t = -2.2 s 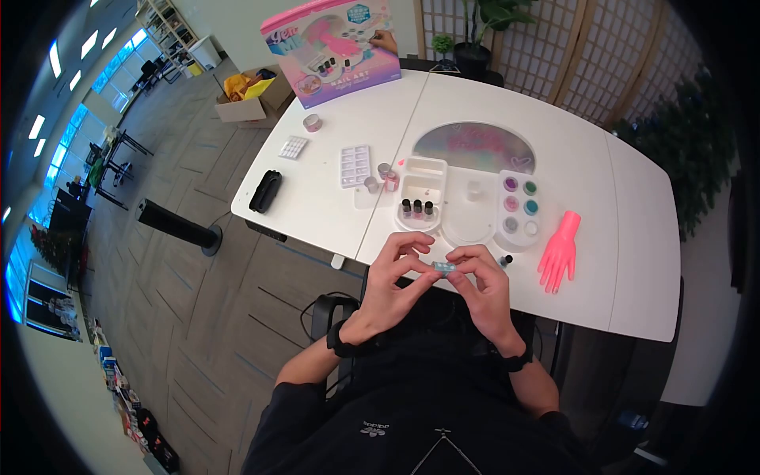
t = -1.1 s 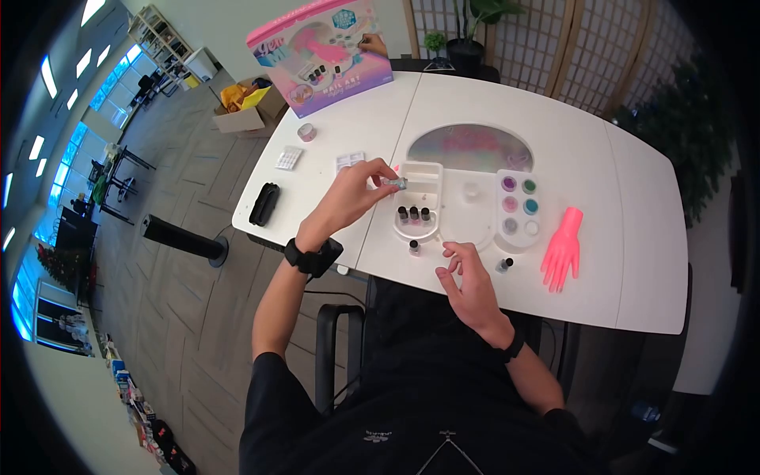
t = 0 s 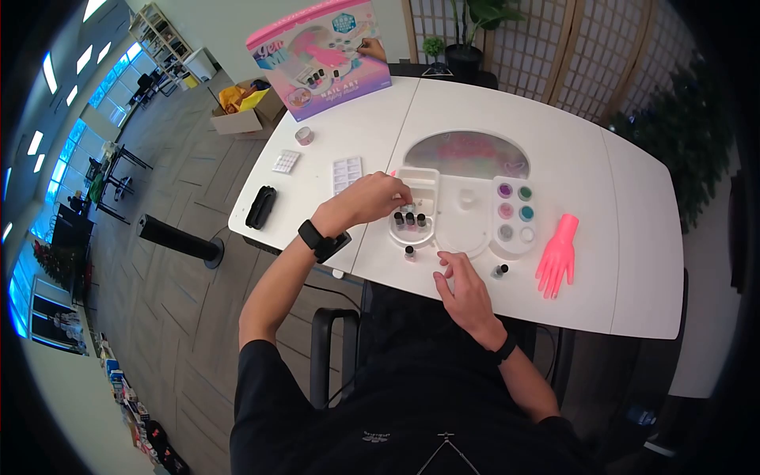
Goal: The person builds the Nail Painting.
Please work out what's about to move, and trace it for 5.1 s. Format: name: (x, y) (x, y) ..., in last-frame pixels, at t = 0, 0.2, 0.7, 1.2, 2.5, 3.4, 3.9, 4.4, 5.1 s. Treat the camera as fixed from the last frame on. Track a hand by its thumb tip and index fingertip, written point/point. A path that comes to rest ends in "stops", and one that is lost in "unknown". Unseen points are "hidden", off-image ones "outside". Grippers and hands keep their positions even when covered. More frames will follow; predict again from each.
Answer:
small clear jar of pink gems: (382, 195) (382, 195) (382, 195) (381, 192) (431, 282) (435, 287) (439, 285) (434, 276) (433, 281)
left hand: (401, 202)/(407, 201) (397, 198)/(406, 200) (377, 183)/(391, 183) (370, 198)/(382, 188) (423, 287)/(425, 278) (419, 303)/(433, 284) (428, 300)/(432, 287) (427, 277)/(425, 274) (427, 283)/(428, 282)
right hand: (436, 276)/(441, 255) (436, 276)/(441, 254) (439, 274)/(443, 253) (440, 273)/(444, 253) (426, 287)/(433, 268) (445, 277)/(428, 292) (448, 274)/(428, 295) (434, 297)/(443, 279) (437, 289)/(439, 271)

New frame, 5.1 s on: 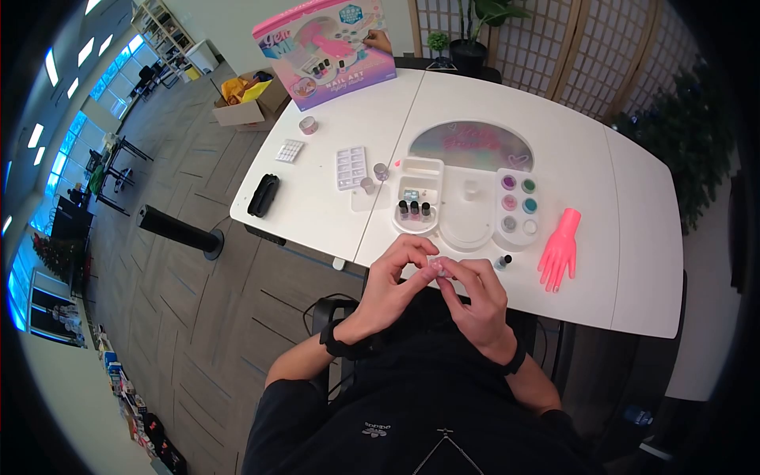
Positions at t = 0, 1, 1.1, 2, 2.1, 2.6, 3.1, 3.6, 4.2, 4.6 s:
small clear jar of pink gems: (438, 268) (438, 271) (438, 273) (437, 265) (436, 261) (440, 255) stops
left hand: (431, 271)/(432, 271) (430, 282)/(430, 275) (432, 284)/(428, 278) (427, 273)/(432, 265) (426, 268)/(431, 260) (432, 260)/(436, 253) (428, 264)/(433, 255) (423, 264)/(418, 242) (422, 265)/(436, 251) (431, 265)/(437, 249)
right hand: (441, 278)/(444, 259) (440, 280)/(444, 262) (440, 280)/(443, 265) (442, 270)/(436, 267) (443, 267)/(440, 265) (441, 268)/(452, 260) (443, 264)/(446, 255) stops

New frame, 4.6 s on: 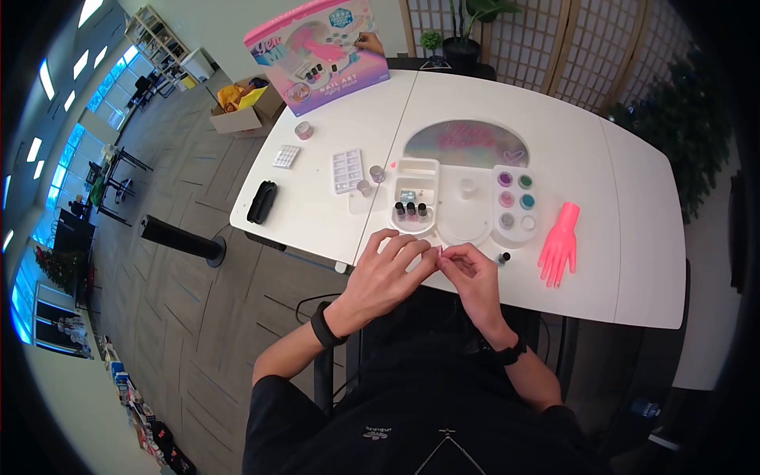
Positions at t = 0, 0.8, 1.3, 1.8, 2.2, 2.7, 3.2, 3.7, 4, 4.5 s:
small clear jar of pink gems: (438, 252) (394, 176) (409, 187) stops
small clear jar of white gems: (363, 188) hidden hidden hidden hidden (364, 188) (389, 204) (432, 252) (434, 252) (441, 258)
left hand: (428, 266)/(433, 250) (400, 185)/(398, 176) (407, 191)/(407, 186) (408, 192)/(405, 187) (404, 191)/(403, 187) (354, 197)/(360, 186) (392, 213)/(379, 211) (436, 266)/(413, 257) (432, 273)/(416, 263) (433, 279)/(424, 271)
right hand: (440, 260)/(437, 257) (455, 253)/(450, 244) (451, 255)/(449, 245) (448, 257)/(447, 246) (449, 258)/(447, 247) (450, 257)/(448, 247) (439, 264)/(435, 250) (440, 271)/(439, 247) (439, 273)/(437, 246) (440, 270)/(442, 249)

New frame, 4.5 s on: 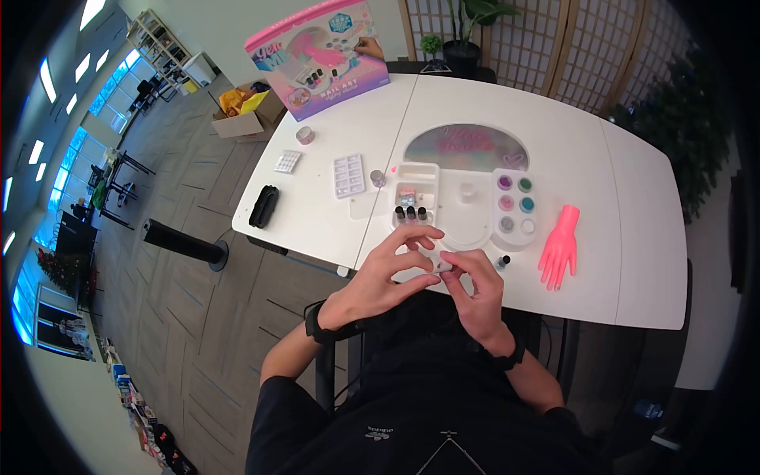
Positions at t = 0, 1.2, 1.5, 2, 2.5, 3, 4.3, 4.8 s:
small clear jar of white gems: (441, 262) (442, 267) (443, 263) (415, 195) hidden hidden (423, 198) (423, 198)
small clear jar of purple gems: (378, 178) (378, 178) (378, 178) hidden hidden hidden (394, 192) (442, 270)
left hand: (432, 283)/(424, 275) (443, 282)/(433, 279) (432, 274)/(430, 261) (414, 205)/(414, 191) (421, 202)/(420, 196) (418, 197)/(418, 197) (391, 205)/(387, 200) (440, 281)/(435, 275)
right hand: (440, 275)/(441, 254) (445, 275)/(446, 253) (445, 273)/(446, 251) (443, 260)/(451, 228) (448, 257)/(450, 238) (447, 256)/(448, 239) (441, 268)/(444, 246) (436, 278)/(440, 254)

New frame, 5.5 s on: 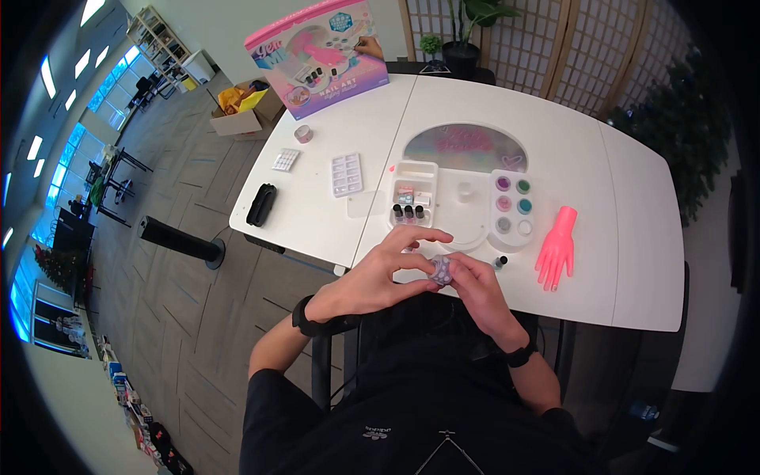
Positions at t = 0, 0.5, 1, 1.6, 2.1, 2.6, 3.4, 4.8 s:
small clear jar of purple gems: (441, 271) (439, 260) (444, 271) (441, 276) (438, 261) (442, 263) (423, 254) (424, 192)
left hand: (430, 291)/(438, 279) (433, 270)/(431, 269) (438, 294)/(438, 280) (434, 295)/(436, 281) (434, 273)/(440, 266) (438, 272)/(443, 265) (418, 262)/(419, 249) (421, 194)/(420, 188)
right hand: (451, 262)/(429, 266) (437, 283)/(450, 257) (441, 279)/(448, 260) (453, 269)/(434, 274) (444, 276)/(453, 267) (444, 273)/(453, 269) (429, 267)/(434, 261) (444, 252)/(446, 241)

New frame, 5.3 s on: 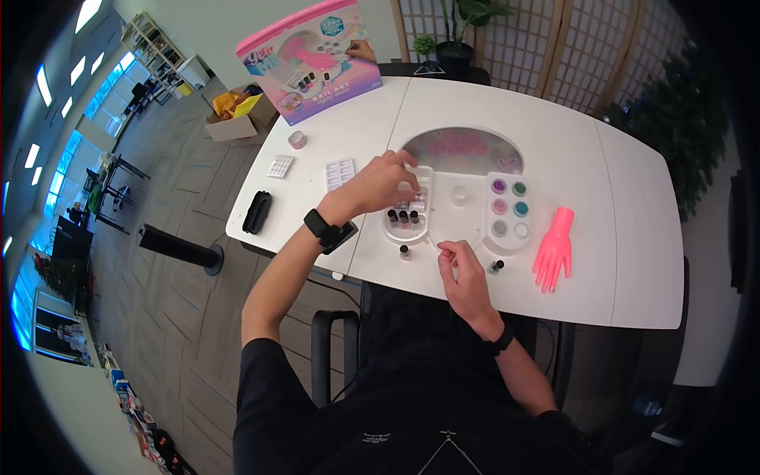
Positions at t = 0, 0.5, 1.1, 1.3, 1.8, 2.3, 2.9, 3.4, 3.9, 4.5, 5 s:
clear plastic compartment lid: hidden (355, 206) (356, 202) (357, 195) (403, 188) (407, 195) stops
small pink nail stick tool: (385, 175) (385, 175) (385, 175) (385, 175) (385, 175) (385, 175) (385, 175) (385, 175) (386, 173) (399, 170) (411, 178)
left hand: (408, 195)/(413, 189) (356, 226)/(361, 181) (357, 220)/(359, 178) (363, 209)/(358, 167) (397, 205)/(408, 169) (400, 208)/(411, 182) (395, 212)/(414, 188) (351, 175)/(354, 164) (381, 172)/(379, 170) (385, 174)/(383, 170) (385, 178)/(398, 176)

